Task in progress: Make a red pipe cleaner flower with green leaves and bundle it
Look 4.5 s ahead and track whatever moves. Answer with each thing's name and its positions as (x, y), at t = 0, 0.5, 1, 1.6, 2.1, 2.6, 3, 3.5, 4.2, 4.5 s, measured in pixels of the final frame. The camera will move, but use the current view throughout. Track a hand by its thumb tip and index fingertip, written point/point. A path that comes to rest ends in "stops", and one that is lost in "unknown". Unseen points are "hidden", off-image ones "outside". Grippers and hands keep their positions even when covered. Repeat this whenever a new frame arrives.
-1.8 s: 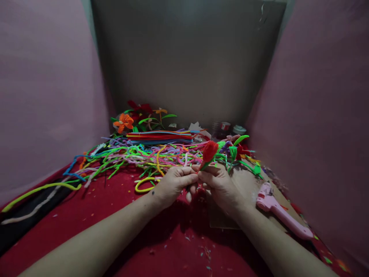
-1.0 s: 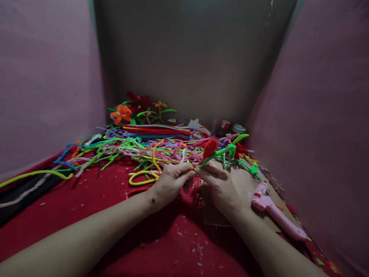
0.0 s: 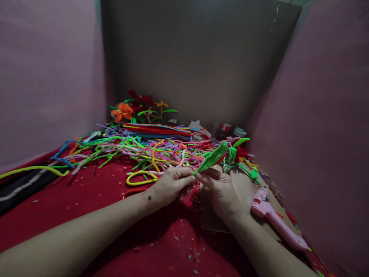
red pipe cleaner flower with green leaf: (210, 162) (213, 165) (209, 161) (213, 165) (212, 163) (207, 161) (209, 160) (211, 161) (216, 163) (215, 168)
left hand: (197, 178)/(192, 189) (196, 184)/(194, 193) (195, 176)/(190, 186) (196, 179)/(187, 186) (197, 176)/(197, 187) (191, 175)/(188, 183) (196, 176)/(190, 184) (192, 178)/(194, 181) (196, 177)/(202, 180) (192, 180)/(198, 177)
right hand: (199, 175)/(198, 172) (198, 183)/(196, 173) (197, 176)/(197, 172) (199, 180)/(194, 170) (199, 181)/(201, 175) (196, 177)/(196, 175) (198, 178)/(199, 175) (198, 175)/(199, 174) stops

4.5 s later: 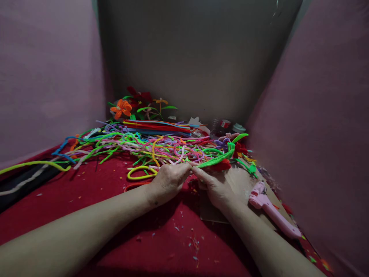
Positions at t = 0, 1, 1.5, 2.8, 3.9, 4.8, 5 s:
red pipe cleaner flower with green leaf: (213, 162) (210, 149) (208, 149) (199, 156) (200, 158) (213, 150) (211, 151)
left hand: (191, 174)/(197, 171) (198, 169)/(202, 173) (199, 170)/(192, 180) (185, 146)/(187, 140) (191, 164)/(191, 173) (200, 171)/(206, 169) (197, 168)/(199, 174)
right hand: (195, 168)/(192, 168) (197, 169)/(195, 166) (199, 165)/(194, 164) (196, 176)/(190, 181) (196, 176)/(188, 181) (200, 163)/(200, 162) (199, 164)/(197, 161)

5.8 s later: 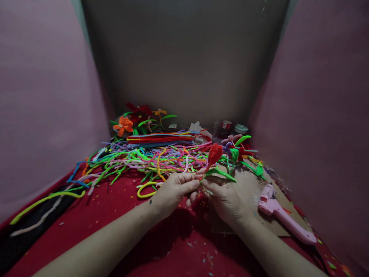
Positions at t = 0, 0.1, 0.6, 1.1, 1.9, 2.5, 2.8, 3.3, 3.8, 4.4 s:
red pipe cleaner flower with green leaf: (211, 164) (211, 165) (209, 167) (210, 169) (210, 173) (199, 174) (198, 173) (199, 172) (210, 166) (207, 169)
left hand: (202, 184)/(204, 190) (202, 187)/(204, 188) (197, 182)/(199, 190) (200, 183)/(196, 191) (198, 183)/(198, 173) (198, 179)/(199, 177) (194, 172)/(193, 171) (194, 171)/(192, 167) (201, 189)/(198, 183) (198, 183)/(199, 188)
right hand: (204, 181)/(199, 174) (203, 180)/(200, 174) (201, 182)/(197, 181) (203, 182)/(197, 183) (203, 182)/(198, 180) (197, 189)/(189, 188) (196, 189)/(189, 190) (195, 189)/(190, 193) (204, 181)/(201, 188) (200, 183)/(193, 182)

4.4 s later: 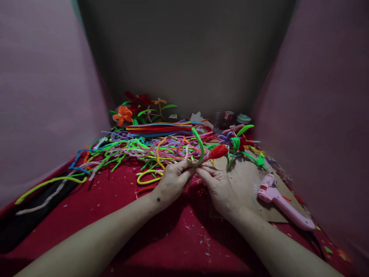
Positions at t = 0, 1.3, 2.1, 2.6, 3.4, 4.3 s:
left hand: (196, 170)/(198, 175) (199, 171)/(196, 178) stops

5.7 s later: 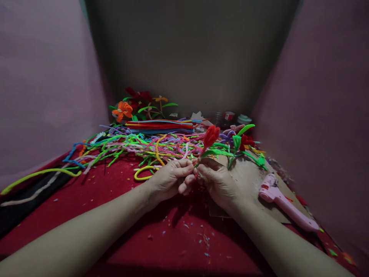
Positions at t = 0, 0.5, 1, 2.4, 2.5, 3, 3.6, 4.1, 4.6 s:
red pipe cleaner flower with green leaf: (206, 148) (213, 154) (206, 148) (205, 148) (207, 148) (194, 155) (194, 156) (196, 157) (189, 152)
left hand: (196, 166)/(195, 172) (200, 172)/(202, 181) (196, 166)/(193, 174) (196, 167)/(195, 172) (198, 168)/(195, 176) (199, 172)/(200, 170) (197, 170)/(196, 168) (196, 169)/(193, 165) (194, 167)/(192, 173)
right hand: (199, 167)/(199, 164) (200, 167)/(201, 168) (196, 170)/(197, 165) (196, 167)/(191, 164) (197, 167)/(194, 164) (189, 177)/(190, 182) (187, 177)/(188, 189) (187, 176)/(187, 187) (190, 175)/(188, 187)

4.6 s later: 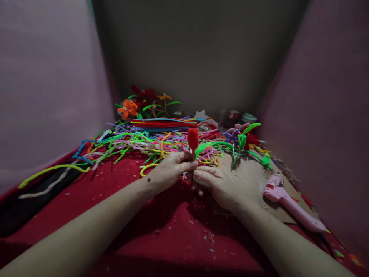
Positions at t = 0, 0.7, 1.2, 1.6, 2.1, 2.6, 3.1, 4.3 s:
red pipe cleaner flower with green leaf: (194, 150) (196, 149) (197, 150) (199, 150) (204, 156) stops
red and yellow handled scissors: (149, 170) (149, 170) (149, 170) (149, 170) (149, 170) (162, 177) (164, 193) (185, 194)
roll of floral tape: hidden (206, 183) (204, 183) (210, 182) (217, 177) stops
left hand: (200, 165)/(198, 171) (200, 161)/(201, 166) (202, 163)/(195, 170) (204, 161)/(203, 163) (193, 156)/(192, 165) (152, 178)/(162, 175) (161, 223)/(168, 221) (192, 212)/(186, 229)
right hand: (195, 173)/(194, 185) (200, 176)/(195, 185) (198, 171)/(198, 186) (207, 171)/(209, 190) (212, 168)/(209, 175) (210, 170)/(208, 176) (211, 170)/(207, 178) (212, 174)/(212, 184)

